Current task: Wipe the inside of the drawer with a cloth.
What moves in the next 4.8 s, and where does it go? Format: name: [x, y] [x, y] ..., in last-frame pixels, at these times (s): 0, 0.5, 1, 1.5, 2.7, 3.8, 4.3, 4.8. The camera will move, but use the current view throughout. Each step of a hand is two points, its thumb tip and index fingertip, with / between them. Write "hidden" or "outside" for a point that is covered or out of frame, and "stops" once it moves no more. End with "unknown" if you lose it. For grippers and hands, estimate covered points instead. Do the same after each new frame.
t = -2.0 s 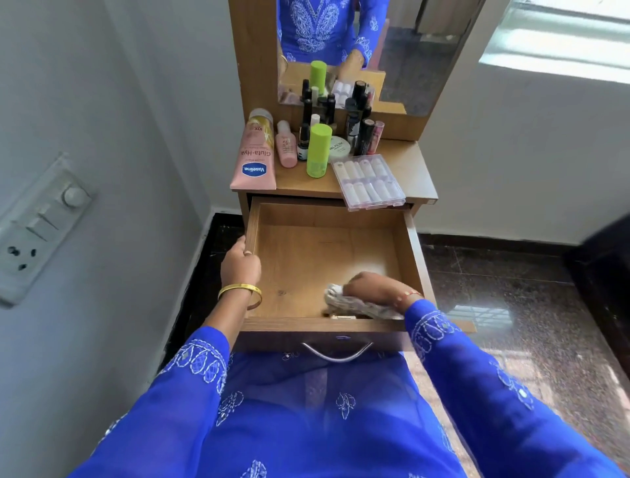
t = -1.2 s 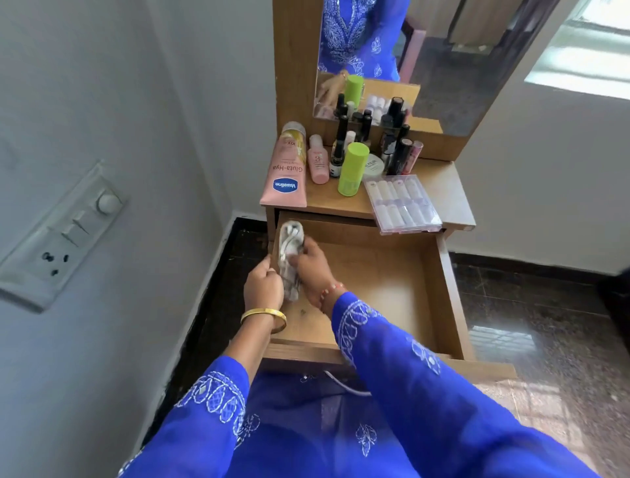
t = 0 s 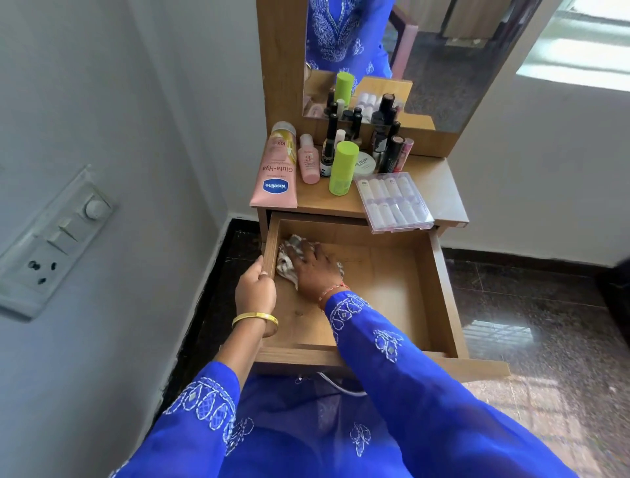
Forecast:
striped cloth: [292, 259] [392, 263] [289, 285] [380, 293] [321, 282] [309, 299] [312, 300] [323, 292]
left hand: [261, 274]/[259, 255] [260, 274]/[258, 254] [261, 276]/[259, 256] [264, 274]/[257, 252] [320, 265]/[320, 271] [320, 277]/[322, 263] [308, 260]/[314, 273] [309, 258]/[309, 277]
right hand: [293, 269]/[291, 245] [403, 271]/[405, 262] [280, 305]/[285, 287] [385, 294]/[387, 277] [332, 285]/[335, 270] [323, 294]/[326, 285] [323, 278]/[338, 263] [329, 273]/[321, 268]

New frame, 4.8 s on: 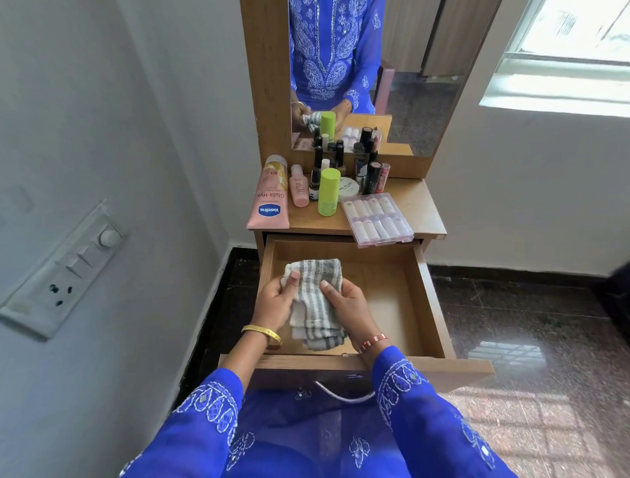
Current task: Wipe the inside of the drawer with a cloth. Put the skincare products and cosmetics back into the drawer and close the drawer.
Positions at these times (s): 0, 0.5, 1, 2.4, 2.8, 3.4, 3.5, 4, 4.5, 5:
striped cloth: [315, 303] [308, 295] [374, 231] [409, 188] [414, 194] stops
clear case of false nails: [376, 220] [376, 220] [376, 220] [376, 220] [376, 220] [376, 219] [376, 221] [377, 235] [371, 258] [353, 290]
left hand: [300, 272]/[301, 289] [306, 282]/[299, 279] [348, 239]/[347, 232] [394, 196]/[403, 193] [356, 214]/[370, 209] [350, 230]/[342, 229] [351, 232]/[344, 230] [360, 241]/[360, 236] [343, 263]/[342, 251] [327, 293]/[322, 285]
right hand: [319, 285]/[313, 281] [310, 304]/[315, 284] [382, 232]/[387, 214] [415, 195]/[414, 196] [418, 216]/[414, 212] [398, 225]/[400, 228] [397, 227]/[397, 229] [402, 249]/[404, 246] [391, 269]/[387, 263] [362, 293]/[371, 297]

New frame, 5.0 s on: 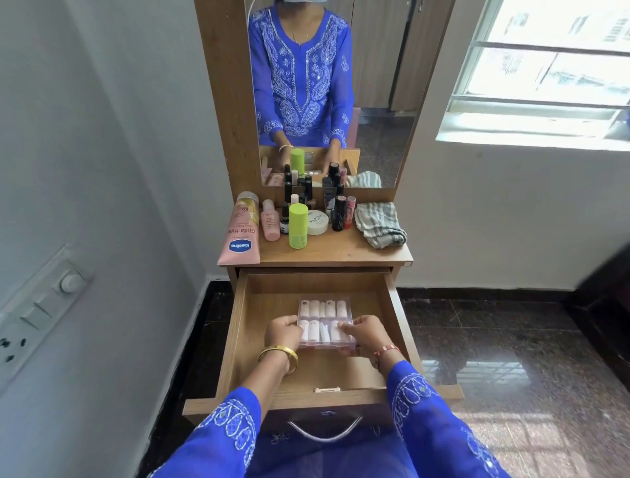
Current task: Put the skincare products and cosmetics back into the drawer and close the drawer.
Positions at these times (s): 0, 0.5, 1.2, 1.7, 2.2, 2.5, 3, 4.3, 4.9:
lime green bottle: [298, 226] [298, 226] [298, 226] [298, 226] [303, 235] [304, 277] [348, 316] [385, 345] [386, 343]
left hand: [300, 327]/[297, 318] [316, 343]/[298, 316] [309, 333]/[306, 312] [285, 249]/[290, 239] [272, 251]/[277, 253] [279, 267]/[300, 289] [324, 310]/[335, 323] [321, 327]/[333, 329] [220, 273]/[226, 271]
right hand: [336, 324]/[345, 328] [349, 325]/[361, 319] [350, 324]/[355, 317] [298, 223]/[297, 188] [303, 238]/[307, 215] [298, 273]/[309, 259] [344, 301]/[356, 299] [386, 336]/[389, 317] [251, 266]/[256, 280]

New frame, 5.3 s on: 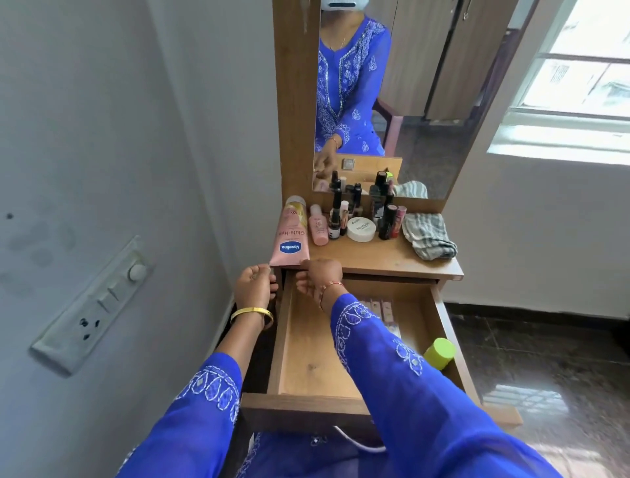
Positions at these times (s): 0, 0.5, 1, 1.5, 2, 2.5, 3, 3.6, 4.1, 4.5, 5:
pink Vaseline lotion tube: [291, 235] [286, 292] [322, 332] [340, 381] [341, 379] [336, 379] [342, 380] stops
small pink bottle: [318, 226] [318, 226] [318, 226] [318, 226] [318, 226] [318, 226] [318, 226] [318, 233] [321, 275] [347, 314] [397, 371]
left hand: [265, 266]/[269, 268] [259, 267]/[268, 277] [303, 302]/[302, 299] [319, 349]/[323, 340] [307, 369]/[320, 363] [307, 359]/[321, 347] [305, 262]/[314, 255] [294, 260]/[305, 255] [303, 259]/[307, 264] [337, 299]/[338, 291] [350, 330]/[348, 318]
right hand: [300, 263]/[299, 265] [327, 298]/[324, 304] [317, 329]/[316, 314] [338, 382]/[328, 358] [361, 368]/[353, 358] [360, 359]/[352, 349] [322, 256]/[315, 235] [326, 248]/[333, 235] [334, 299]/[345, 285] [348, 318]/[348, 297] [399, 369]/[381, 348]

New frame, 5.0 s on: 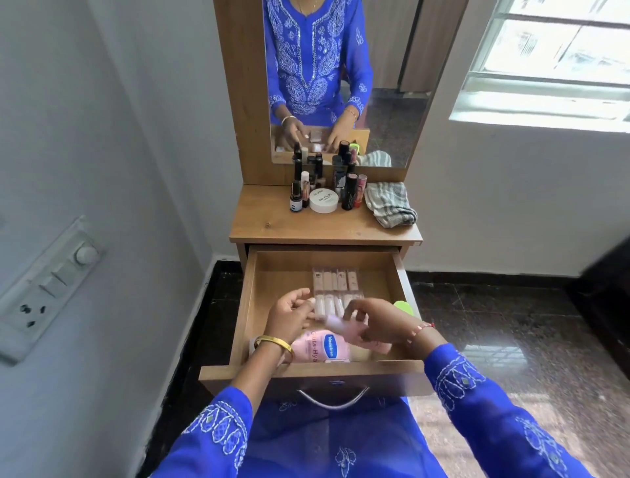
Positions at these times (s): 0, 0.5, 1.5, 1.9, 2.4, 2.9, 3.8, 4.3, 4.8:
small pink bottle: [356, 334] [366, 352] [376, 351] stops
dark nail polish bottle with white label: [296, 198] [296, 198] [296, 198] [296, 198] [297, 203] [305, 257] [373, 327] [376, 330] [377, 331]
left hand: [312, 298]/[310, 288] [309, 303]/[317, 299] [309, 286]/[318, 283] [284, 219]/[291, 216] [275, 222]/[284, 219] [283, 248]/[298, 257] [321, 307]/[331, 307] [320, 306]/[330, 307] [321, 303]/[334, 302]
right hand: [360, 332]/[343, 315] [361, 344]/[346, 339] [336, 291]/[331, 288] [304, 194]/[299, 177] [308, 194]/[303, 189] [320, 242]/[324, 247] [375, 314]/[370, 310] [383, 316]/[376, 314] [359, 300]/[364, 300]

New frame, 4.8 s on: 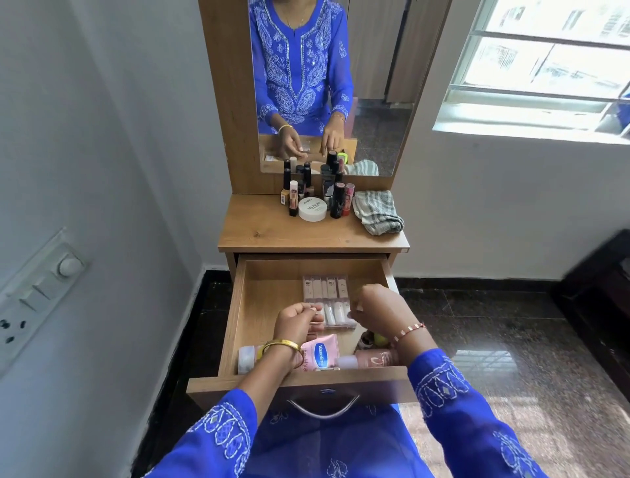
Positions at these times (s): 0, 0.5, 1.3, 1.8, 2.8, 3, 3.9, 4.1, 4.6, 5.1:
black lipstick tube: [338, 200] [337, 200] [323, 216] [317, 240] [349, 260] [352, 262] [372, 273] stops
left hand: [311, 311]/[323, 310] [307, 227]/[319, 226] [291, 220]/[301, 231] [298, 230]/[313, 231] [330, 265]/[345, 272] [331, 264]/[348, 277] [331, 306]/[343, 309] [329, 305]/[341, 307] [329, 303]/[340, 302] [312, 228]/[322, 226]
right hand: [349, 308]/[353, 307] [339, 203]/[338, 183] [328, 212]/[335, 203] [322, 236]/[327, 233] [337, 266]/[345, 254] [350, 256]/[352, 246] [380, 271]/[376, 264] [381, 266]/[377, 264] [373, 256]/[382, 260] [351, 197]/[342, 174]

